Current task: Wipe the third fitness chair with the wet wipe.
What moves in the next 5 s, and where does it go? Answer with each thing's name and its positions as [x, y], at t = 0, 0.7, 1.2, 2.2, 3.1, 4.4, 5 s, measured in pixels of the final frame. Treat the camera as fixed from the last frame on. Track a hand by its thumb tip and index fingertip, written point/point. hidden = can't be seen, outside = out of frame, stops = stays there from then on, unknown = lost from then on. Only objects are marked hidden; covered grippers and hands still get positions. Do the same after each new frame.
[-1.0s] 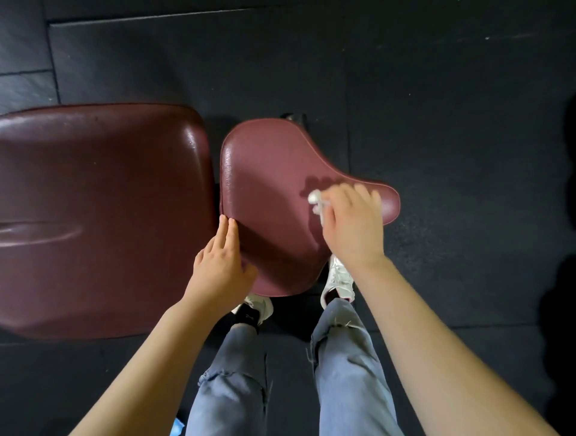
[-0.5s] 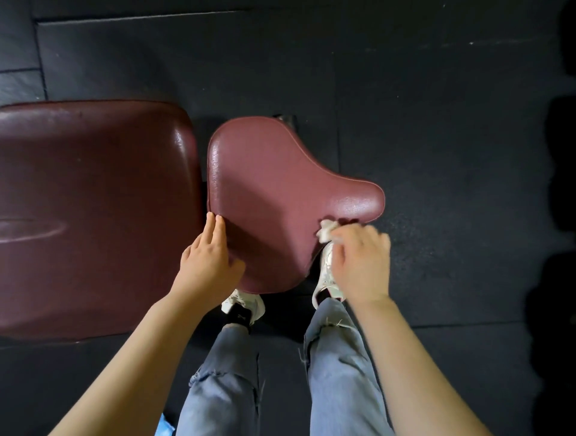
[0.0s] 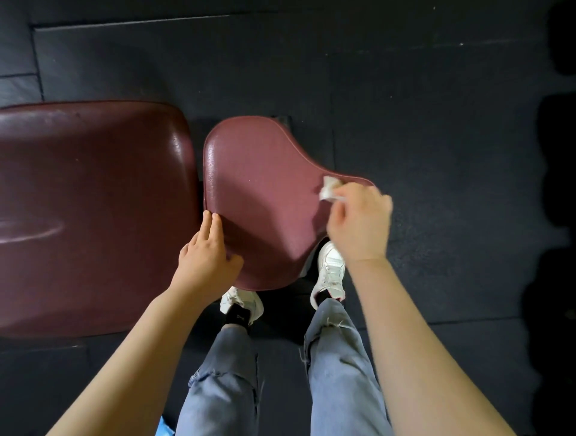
crumpled white wet wipe: [329, 189] [305, 227] [189, 162] [185, 181] [383, 197] [335, 219] [308, 236]
left hand: [233, 255]/[215, 209] [224, 251]/[215, 211] [204, 254]/[198, 218] [189, 261]/[193, 224] [192, 260]/[193, 222] [193, 279]/[192, 242] [194, 284]/[193, 247]
right hand: [346, 206]/[337, 198] [308, 241]/[306, 236] [203, 158]/[198, 156] [199, 193]/[186, 186] [388, 213]/[389, 209] [357, 236]/[353, 233] [325, 255]/[304, 247]

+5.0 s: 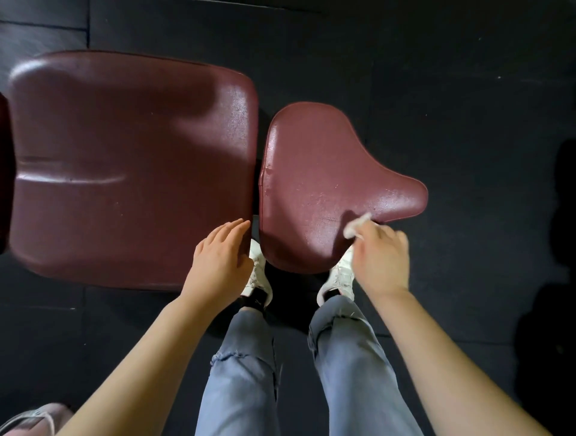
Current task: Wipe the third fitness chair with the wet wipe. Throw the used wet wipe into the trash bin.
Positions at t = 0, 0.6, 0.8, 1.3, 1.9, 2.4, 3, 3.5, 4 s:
crumpled white wet wipe: [356, 226] [338, 253] [291, 253] [339, 263] [425, 210] hidden hidden outside outside
left hand: [243, 253]/[246, 219] [241, 255]/[246, 219] [241, 254]/[245, 220] [244, 260]/[247, 227] [284, 269]/[268, 208] unknown
right hand: [370, 247]/[351, 236] [350, 271]/[335, 261] [296, 271]/[285, 262] [355, 280]/[345, 279] [441, 212]/[435, 219] unknown

